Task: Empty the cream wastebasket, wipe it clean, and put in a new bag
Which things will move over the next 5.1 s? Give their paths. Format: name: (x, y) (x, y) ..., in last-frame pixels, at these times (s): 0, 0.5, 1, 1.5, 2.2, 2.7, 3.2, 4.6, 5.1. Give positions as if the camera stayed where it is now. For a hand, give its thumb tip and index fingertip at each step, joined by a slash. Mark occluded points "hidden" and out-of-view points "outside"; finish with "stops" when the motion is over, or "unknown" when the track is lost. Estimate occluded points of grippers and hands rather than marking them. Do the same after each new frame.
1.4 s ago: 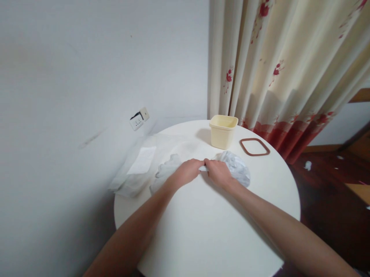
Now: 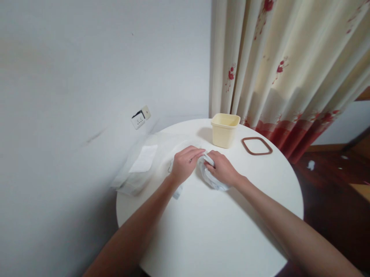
white plastic trash bag: (206, 169) (206, 167) (202, 168) (209, 175) (207, 177) (206, 172) (206, 176) (201, 174) (201, 167)
left hand: (203, 153)/(206, 152) (205, 157)/(210, 157) (202, 159)/(206, 158) (202, 164)/(207, 162) (200, 154)/(206, 153) (207, 157)/(207, 147) (201, 154)/(202, 160) (202, 162)/(206, 157) (200, 165)/(205, 154)
right hand: (205, 164)/(204, 164) (198, 166)/(203, 136) (201, 163)/(197, 162) (207, 159)/(211, 171) (207, 160)/(210, 171) (210, 160)/(202, 146) (209, 156)/(206, 150) (206, 168)/(204, 172) (202, 164)/(207, 173)

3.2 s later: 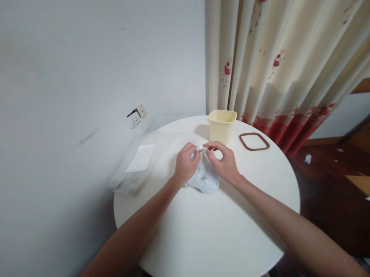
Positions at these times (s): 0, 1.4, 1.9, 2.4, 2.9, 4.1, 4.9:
white plastic trash bag: (203, 173) (199, 172) (199, 165) (204, 157) (206, 158) (204, 156) (206, 164)
left hand: (198, 151)/(199, 157) (199, 159)/(203, 154) (197, 163)/(202, 151) (202, 159)/(204, 159) (206, 161)/(205, 159) (194, 154)/(196, 154) (195, 153)/(196, 155)
right hand: (206, 153)/(202, 147) (203, 165)/(201, 169) (199, 162)/(204, 171) (204, 153)/(206, 164) (205, 157)/(208, 160) (207, 159)/(208, 157) (205, 157)/(210, 163)

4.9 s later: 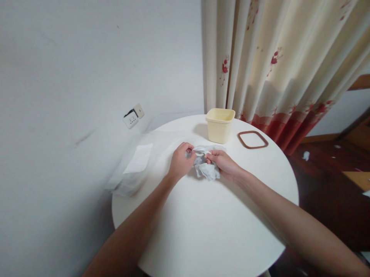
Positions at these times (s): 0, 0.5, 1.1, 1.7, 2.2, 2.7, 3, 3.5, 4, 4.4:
white plastic trash bag: (204, 162) (205, 159) (208, 160) (208, 158) (208, 156) (207, 159) (206, 157) (207, 158) (203, 155) (205, 154)
left hand: (193, 152)/(194, 154) (197, 154)/(200, 155) (206, 158)/(209, 144) (201, 154)/(204, 153) (200, 151)/(204, 147) (199, 154)/(201, 156) (199, 154)/(201, 154) (201, 155)/(203, 155) (194, 149)/(194, 140) (202, 155)/(201, 145)
right hand: (203, 156)/(209, 162) (204, 153)/(211, 158) (206, 153)/(207, 158) (207, 149)/(205, 154) (212, 146)/(213, 156) (209, 151)/(207, 158) (206, 152)/(207, 161) (207, 153)/(204, 159) (208, 148)/(206, 142) (204, 149)/(202, 150)

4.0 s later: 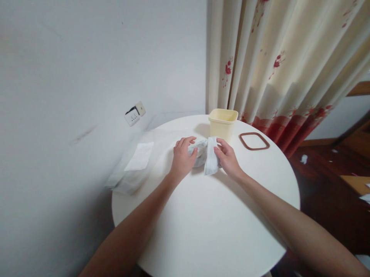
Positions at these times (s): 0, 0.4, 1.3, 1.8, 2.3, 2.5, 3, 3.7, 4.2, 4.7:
white plastic trash bag: (206, 155) (208, 154) (205, 150) (215, 152) (213, 151) (211, 149) (206, 151) (204, 151) stops
left hand: (197, 148)/(197, 140) (206, 155)/(205, 145) (186, 148)/(190, 140) (212, 161)/(210, 162) (207, 164)/(205, 147) (201, 162)/(201, 146) (199, 161)/(199, 153) (187, 144)/(184, 143) (188, 155)/(186, 145) (191, 150)/(187, 139)
right hand: (212, 148)/(210, 142) (209, 149)/(206, 150) (226, 139)/(228, 143) (225, 142)/(225, 145) (222, 145)/(222, 147) (221, 146)/(222, 149) (219, 144)/(218, 143) (216, 154)/(214, 146) (217, 156)/(214, 147) (217, 159)/(214, 149)

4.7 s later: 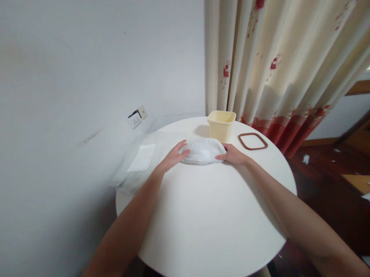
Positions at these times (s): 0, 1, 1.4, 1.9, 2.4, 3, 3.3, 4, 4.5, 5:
white plastic trash bag: (202, 151) (203, 150) (202, 155) (209, 161) (210, 161) (207, 169) (205, 164) (206, 156) (214, 145) (227, 126)
cream wastebasket: (221, 125) (221, 125) (221, 125) (221, 125) (221, 125) (221, 125) (221, 125) (221, 125) (248, 111) (262, 108)
left hand: (191, 151)/(187, 140) (187, 153)/(189, 134) (191, 168)/(191, 141) (199, 165)/(203, 147) (194, 156)/(203, 142) (205, 162)/(207, 147) (208, 171)/(208, 149) (202, 164)/(205, 153) (210, 158)/(211, 145) (226, 138)/(225, 127)
right hand: (215, 159)/(213, 150) (217, 153)/(215, 146) (220, 163)/(211, 153) (212, 159)/(209, 149) (213, 157)/(210, 149) (216, 151)/(211, 151) (222, 148)/(216, 146) (227, 134)/(229, 124) (247, 123)/(251, 124) (262, 119)/(263, 120)

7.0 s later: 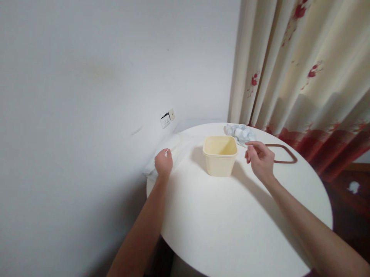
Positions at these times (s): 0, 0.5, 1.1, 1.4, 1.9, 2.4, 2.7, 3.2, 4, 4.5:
cream wastebasket: (220, 155) (220, 155) (220, 155) (220, 155) (222, 157) (227, 161) (235, 165) stops
white paper tissue: (168, 153) (181, 152) (210, 169) (234, 138) (226, 138) (228, 182) (228, 188) (227, 189) (227, 188) (226, 165)
left hand: (168, 150)/(169, 150) (173, 144)/(175, 145) (192, 159)/(195, 161) (194, 152)/(196, 143) (221, 167)/(202, 137) (222, 175)/(219, 148) (225, 172)/(224, 152) (226, 178)/(226, 153) stops
right hand: (248, 146)/(245, 145) (246, 146)/(245, 141) (230, 165)/(224, 166) (248, 128)/(244, 131) (227, 135)/(237, 141) (225, 166)/(224, 173) (223, 174)/(220, 177) (218, 175)/(216, 176) (220, 175)/(217, 172) (217, 176)/(215, 174)

